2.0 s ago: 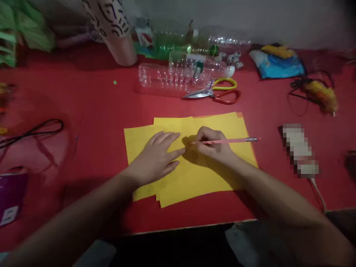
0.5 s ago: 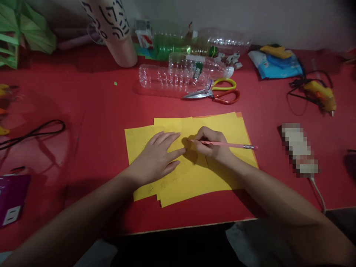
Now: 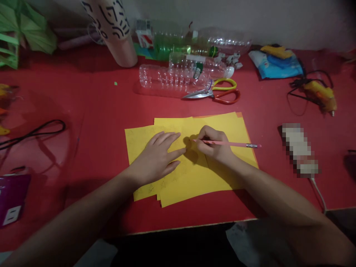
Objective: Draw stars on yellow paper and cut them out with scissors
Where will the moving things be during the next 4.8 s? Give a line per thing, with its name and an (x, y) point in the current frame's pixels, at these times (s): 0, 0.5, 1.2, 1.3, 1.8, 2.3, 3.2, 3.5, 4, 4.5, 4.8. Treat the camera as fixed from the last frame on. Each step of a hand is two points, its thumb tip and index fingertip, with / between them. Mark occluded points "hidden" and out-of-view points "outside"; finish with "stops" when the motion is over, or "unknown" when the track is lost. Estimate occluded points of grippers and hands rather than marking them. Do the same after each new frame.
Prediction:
pink pencil: (226, 143) (225, 146) (223, 151) (223, 151) (232, 140) (224, 146) (220, 143) (221, 142) (222, 141) stops
yellow paper sheet with pencil drawings: (165, 154) (165, 154) (164, 154) (164, 154) (162, 149) stops
left hand: (177, 159)/(186, 150) (177, 159)/(185, 150) (177, 158)/(185, 151) (177, 159)/(185, 151) (174, 153)/(181, 144) (177, 160)/(184, 150) stops
right hand: (196, 142)/(202, 144) (195, 144)/(201, 147) (193, 148)/(198, 152) (192, 148)/(198, 152) (197, 136)/(203, 137) (193, 144)/(196, 145) (192, 146)/(196, 150) (191, 144)/(196, 147) (191, 141)/(196, 145) (193, 142)/(199, 146) (193, 144)/(201, 146)

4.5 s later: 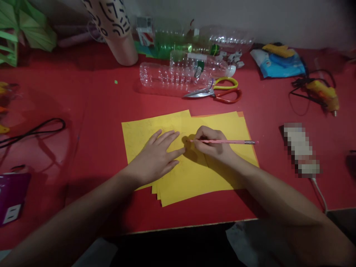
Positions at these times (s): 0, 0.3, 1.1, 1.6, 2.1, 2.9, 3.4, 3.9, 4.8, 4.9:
pink pencil: (224, 142) (225, 141) (226, 140) (223, 142) (220, 143) (224, 143) (225, 142) (223, 146) (227, 140) (232, 132)
right hand: (194, 142)/(199, 145) (194, 143)/(201, 145) (196, 144)/(202, 147) (192, 144)/(197, 147) (190, 143)/(194, 146) (194, 143)/(199, 145) (195, 142)/(201, 144) (192, 146)/(198, 148) (194, 138)/(199, 142) (200, 127)/(205, 133)

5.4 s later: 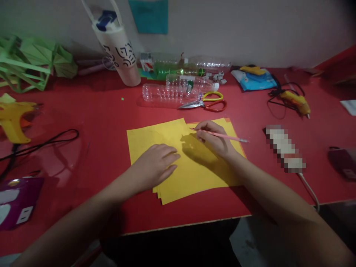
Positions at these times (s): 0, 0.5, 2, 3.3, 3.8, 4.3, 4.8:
pink pencil: (220, 135) (216, 135) (220, 146) (217, 147) (217, 147) (217, 146) (220, 145)
left hand: (176, 164)/(179, 159) (176, 175)/(181, 158) (176, 142)/(182, 138) (176, 142)/(182, 141) stops
right hand: (197, 133)/(197, 131) (194, 131)/(198, 137) (193, 145)/(197, 146) (192, 149)/(195, 151) (192, 145)/(195, 149) (193, 145)/(196, 148) (195, 147)/(198, 149)

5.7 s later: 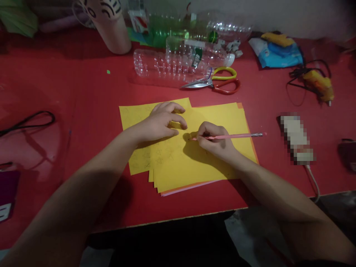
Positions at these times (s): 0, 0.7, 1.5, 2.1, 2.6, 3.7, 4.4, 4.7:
pink pencil: (229, 136) (224, 141) (228, 141) (231, 141) (227, 145) (236, 135) (224, 141) (223, 142)
left hand: (177, 131)/(184, 132) (177, 131)/(183, 132) (178, 131)/(184, 131) (177, 131)/(185, 131) (177, 131)/(185, 131) (173, 125)/(183, 118) (173, 137)/(186, 126) (173, 136)/(186, 126)
right hand: (198, 138)/(202, 141) (193, 138)/(197, 142) (198, 137)/(202, 140) (199, 137)/(204, 140) (198, 141)/(200, 144) (200, 128)/(206, 132) (193, 142)/(197, 145) (192, 143)/(195, 147)

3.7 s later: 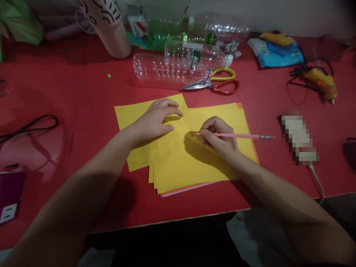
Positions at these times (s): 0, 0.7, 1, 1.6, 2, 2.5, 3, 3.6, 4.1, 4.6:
pink pencil: (235, 136) (223, 142) (222, 142) (223, 140) (224, 140) (226, 140) (226, 140) (227, 140) (222, 143) (221, 144)
left hand: (173, 126)/(183, 119) (173, 138)/(186, 127) stops
right hand: (199, 129)/(205, 133) (192, 143)/(196, 146) (192, 143)/(195, 147) (192, 139)/(196, 143) (192, 138)/(196, 142) (195, 141)/(200, 143) (197, 142)/(201, 145) (197, 142)/(201, 145) (192, 143)/(195, 146) (190, 142)/(193, 145)

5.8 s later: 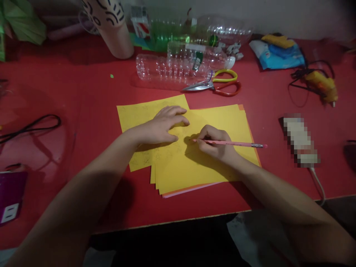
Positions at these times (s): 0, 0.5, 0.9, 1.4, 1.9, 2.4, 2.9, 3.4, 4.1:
pink pencil: (230, 143) (227, 145) (225, 147) (224, 148) (224, 146) (238, 132) (230, 148) (226, 149) (223, 147)
left hand: (175, 138)/(188, 128) (175, 137)/(187, 128) (175, 137)/(187, 127) (175, 138)/(187, 128) (175, 137)/(187, 127) (173, 137)/(185, 125) (180, 143)/(185, 127) stops
right hand: (198, 142)/(204, 144) (197, 144)/(201, 147) (194, 146)/(197, 148) (192, 147)/(196, 150) (193, 146)/(196, 148) (202, 127)/(207, 136) (198, 148)/(202, 149) (195, 147)/(199, 149) (192, 147)/(198, 150)

